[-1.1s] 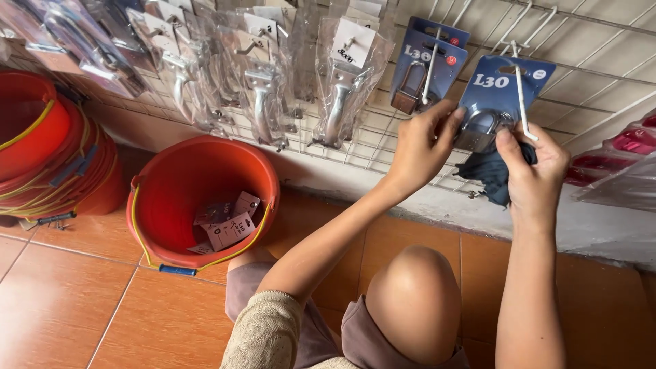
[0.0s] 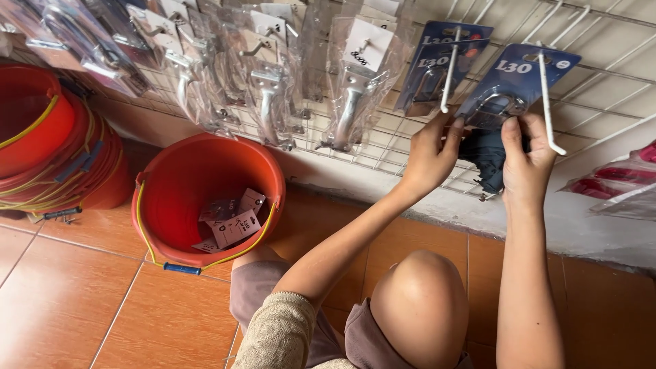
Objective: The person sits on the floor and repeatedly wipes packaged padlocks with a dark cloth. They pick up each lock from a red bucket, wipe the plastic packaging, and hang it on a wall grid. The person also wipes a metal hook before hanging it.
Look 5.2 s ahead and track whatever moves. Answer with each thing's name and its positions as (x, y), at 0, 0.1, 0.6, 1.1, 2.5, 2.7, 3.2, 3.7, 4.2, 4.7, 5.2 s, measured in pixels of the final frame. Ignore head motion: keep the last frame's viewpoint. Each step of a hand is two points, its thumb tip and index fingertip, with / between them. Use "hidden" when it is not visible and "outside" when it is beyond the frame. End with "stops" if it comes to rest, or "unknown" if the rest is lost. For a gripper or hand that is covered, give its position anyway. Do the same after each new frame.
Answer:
dark blue cloth: (486, 157) (485, 157) (492, 186) (392, 250) (226, 257) (175, 272) (242, 259) (215, 265) (323, 225) (254, 293) (270, 317)
padlock in blue L30 blister pack: (235, 229) (235, 229) (235, 229) (235, 229) (236, 261) (221, 281) (255, 290) (238, 293) (220, 295) (238, 289) (230, 280)
left hand: (459, 124)/(458, 109) (458, 128)/(459, 109) (415, 182)/(422, 167) (208, 206)/(209, 207) (200, 242)/(256, 218) (182, 257)/(205, 218) (222, 252)/(265, 230) (213, 253)/(255, 228) (183, 270)/(240, 238) (201, 252)/(251, 236) (183, 256)/(253, 235)
right hand: (507, 123)/(509, 115) (505, 125)/(507, 114) (500, 170)/(479, 161) (398, 258)/(378, 239) (241, 256)/(212, 228) (199, 282)/(170, 267) (248, 260)/(242, 255) (216, 276)/(219, 282) (345, 222)/(335, 204) (245, 269)/(246, 266) (259, 293)/(262, 285)

